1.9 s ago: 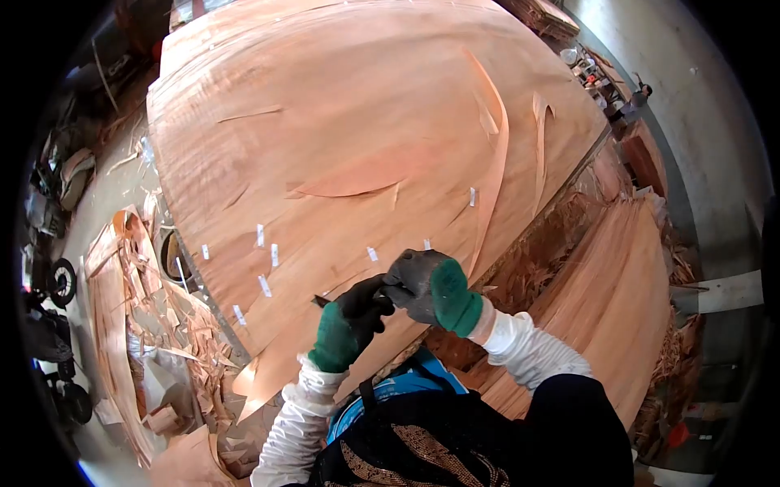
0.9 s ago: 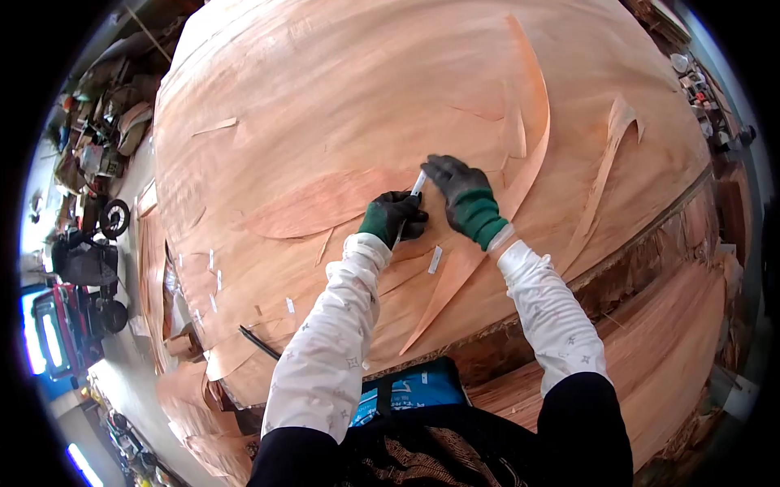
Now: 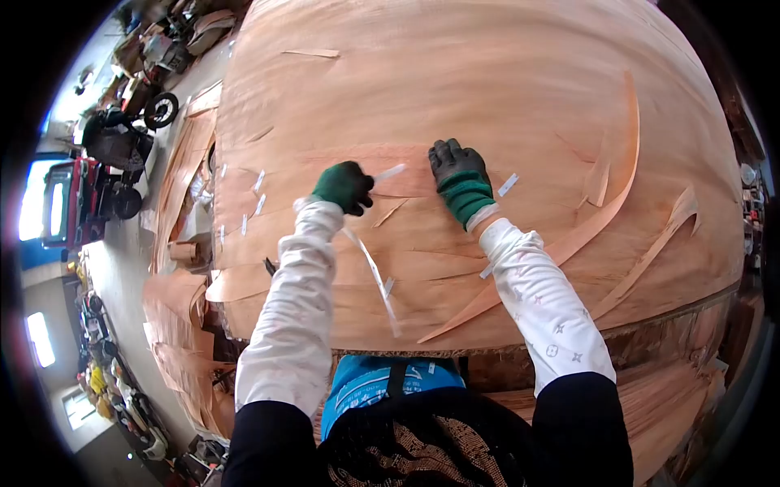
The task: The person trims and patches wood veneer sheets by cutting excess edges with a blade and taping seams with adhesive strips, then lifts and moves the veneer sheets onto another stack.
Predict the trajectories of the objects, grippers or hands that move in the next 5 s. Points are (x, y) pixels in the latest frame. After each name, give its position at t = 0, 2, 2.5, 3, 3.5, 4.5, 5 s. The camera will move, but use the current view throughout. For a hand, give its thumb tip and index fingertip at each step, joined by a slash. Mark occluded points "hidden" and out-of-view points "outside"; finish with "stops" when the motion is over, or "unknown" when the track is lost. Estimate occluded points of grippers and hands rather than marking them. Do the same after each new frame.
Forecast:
long white tape strip: (368, 258) (306, 195) (286, 212) (248, 202) (279, 298) (252, 293) (256, 281)
left hand: (372, 194)/(370, 190) (273, 158)/(270, 148) (289, 166)/(291, 156) (225, 171)/(231, 172) (271, 314)/(276, 307) (250, 306)/(256, 304) (251, 293)/(251, 287)
right hand: (443, 166)/(438, 149) (351, 187)/(334, 169) (332, 172)/(315, 145) (318, 172)/(309, 157) (307, 212)/(289, 193) (321, 295)/(309, 282) (268, 277)/(263, 267)

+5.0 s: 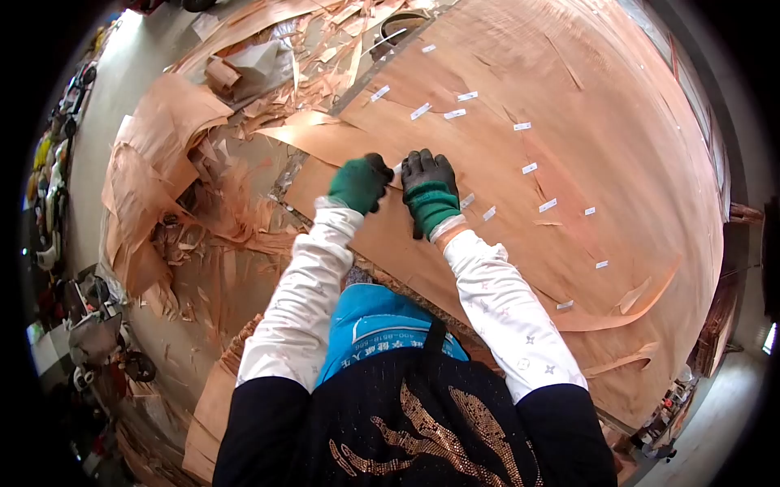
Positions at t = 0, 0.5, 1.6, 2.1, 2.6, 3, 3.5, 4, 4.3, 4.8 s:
black utility knife: (432, 201) (432, 201) (432, 201) (432, 201) (432, 201) (425, 193) (478, 256) (456, 312) (436, 344) (370, 234)
long white tape strip: (396, 170) (366, 193) (322, 147) hidden hidden hidden hidden hidden hidden hidden
left hand: (386, 178)/(384, 171) (358, 194)/(359, 194) (311, 155)/(311, 159) (311, 161)/(313, 169) (284, 152)/(287, 153) (364, 202)/(364, 194) (422, 199)/(422, 196) (433, 178)/(427, 175) (471, 220)/(483, 187) (389, 118)/(390, 85)
right hand: (413, 178)/(411, 164) (379, 205)/(376, 186) (342, 154)/(338, 141) (323, 178)/(322, 163) (325, 180)/(325, 164) (414, 224)/(434, 200) (474, 262)/(475, 243) (435, 317)/(432, 297) (420, 343)/(416, 321) (361, 241)/(375, 224)

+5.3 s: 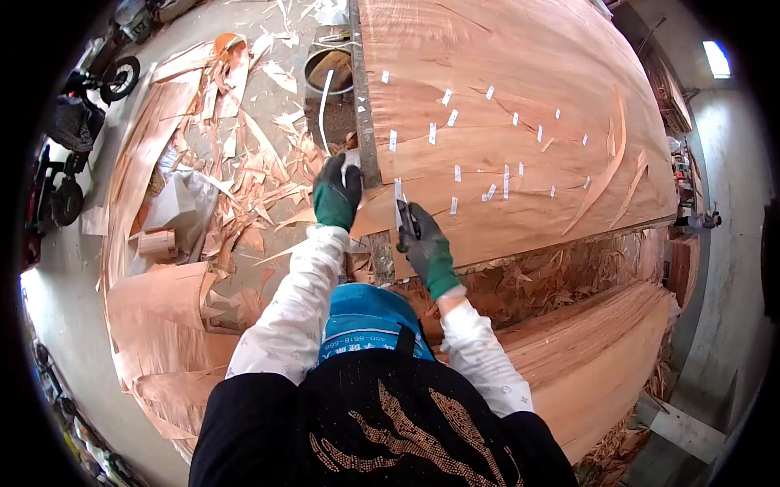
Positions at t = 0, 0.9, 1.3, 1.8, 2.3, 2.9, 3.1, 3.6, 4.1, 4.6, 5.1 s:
black utility knife: (406, 219) (385, 203) (389, 238) (394, 284) (476, 456) hidden hidden hidden hidden hidden hidden
long bamboo pole: hidden hidden hidden hidden hidden hidden hidden hidden (742, 156) outside outside
left hand: (355, 167)/(342, 156) (375, 180)/(355, 167) (380, 187)/(358, 166) (364, 181)/(352, 168) (350, 252)/(347, 225) (272, 207)/(263, 196) (269, 213)/(253, 207) (317, 69)/(306, 62) outside/(286, 5) unknown
right hand: (408, 234)/(413, 207) (384, 218)/(391, 191) (384, 234)/(394, 206) (416, 296)/(425, 272) (474, 455)/(472, 454) outside/(461, 485) (472, 480)/(475, 480) (484, 426)/(505, 426) (514, 277)/(519, 271) (315, 8)/(326, 9) outside

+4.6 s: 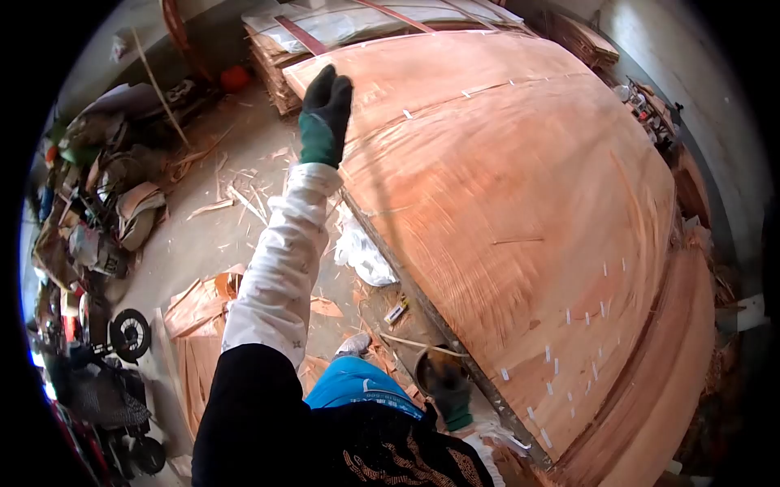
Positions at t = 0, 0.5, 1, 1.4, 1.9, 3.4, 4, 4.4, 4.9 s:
large taped veneer sheet: (524, 231) (524, 231) (526, 218) (593, 247) (638, 318) (608, 343) (600, 365) (606, 393) (601, 385)
long bamboo pole: (384, 207) (245, 196) (293, 169) (456, 202) (571, 279) (544, 464) hidden hidden hidden
left hand: (341, 89)/(330, 77) (326, 138)/(335, 147) (392, 117)/(390, 116) (616, 69)/(608, 64) (616, 4)/(620, 1) (494, 347)/(488, 341) (491, 351)/(483, 352) (506, 392)/(507, 379) (532, 444)/(544, 433)
right hand: (432, 376)/(438, 366) (379, 367)/(383, 354) (383, 355)/(390, 350) (426, 380)/(432, 375) (468, 455)/(472, 454) (575, 462)/(570, 465) (567, 468)/(561, 476) (579, 477)/(571, 484) (550, 451)/(550, 446)

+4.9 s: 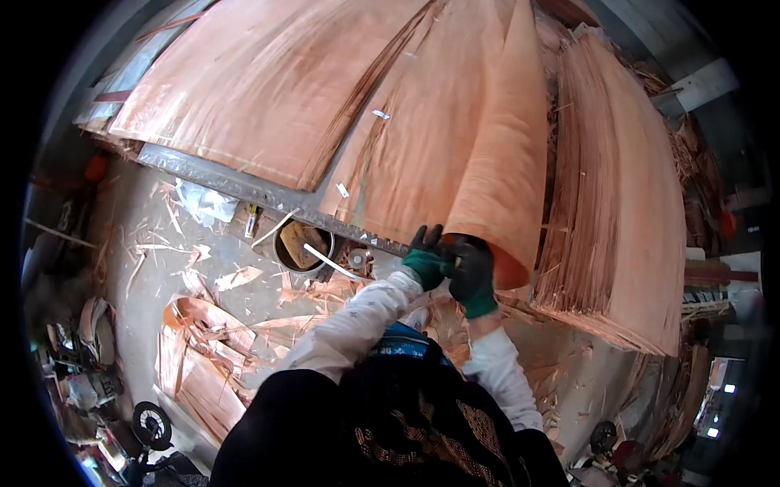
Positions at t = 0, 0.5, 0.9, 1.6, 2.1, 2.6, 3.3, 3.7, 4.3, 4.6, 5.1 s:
black utility knife: hidden hidden hidden hidden hidden hidden hidden hidden (543, 157) (587, 133) (611, 93)
large taped veneer sheet: (445, 140) (430, 166) (404, 132) stops
long tapered veneer strip: hidden hidden hidden hidden hidden hidden hidden hidden (526, 142) (568, 117) (563, 111)
left hand: (445, 266)/(451, 247) (327, 296)/(329, 286) (328, 301)/(330, 294) (423, 348)/(413, 347) (492, 231)/(484, 215) (545, 163)/(542, 146) (525, 123)/(520, 109) (514, 126)/(505, 115) (516, 129)/(508, 116) (529, 123)/(525, 108) (563, 107)/(553, 104)
right hand: (446, 255)/(445, 251) (434, 265)/(444, 258) (428, 298)/(431, 282) (505, 375)/(503, 366) (539, 350)/(533, 347) (583, 266)/(579, 258) (528, 171)/(524, 168) (486, 168)/(485, 167) (538, 153)/(532, 153) (583, 133)/(577, 129) (607, 102)/(597, 88)

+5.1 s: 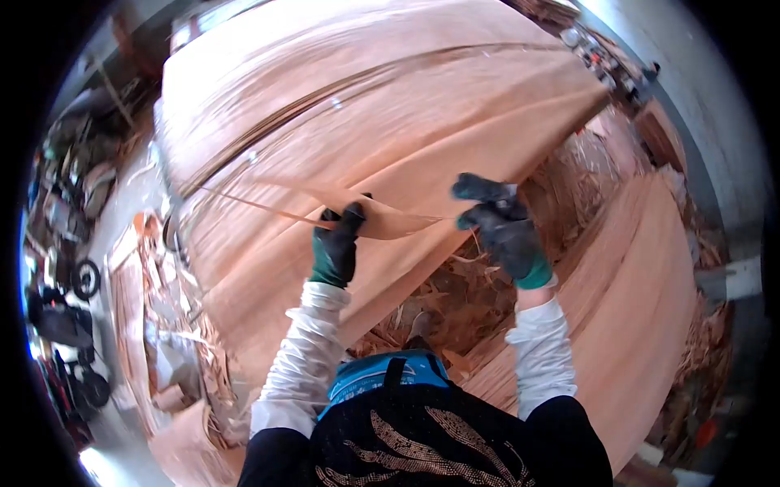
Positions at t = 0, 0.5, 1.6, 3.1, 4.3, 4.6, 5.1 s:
black utility knife: (497, 209) (381, 268) (419, 165) (304, 130) (292, 121) stops
long tapered veneer strip: (369, 217) (248, 236) (311, 213) (240, 193) (227, 187) (233, 179) (232, 177)
left hand: (357, 209)/(362, 201) (194, 232)/(200, 224) (238, 269)/(266, 257) (184, 243)/(188, 244) (218, 199)/(205, 191) (217, 207)/(203, 195) (214, 207)/(201, 197)
right hand: (467, 225)/(458, 190) (371, 280)/(378, 254) (433, 183)/(423, 174) (308, 133)/(310, 131) (293, 122)/(296, 119) stops

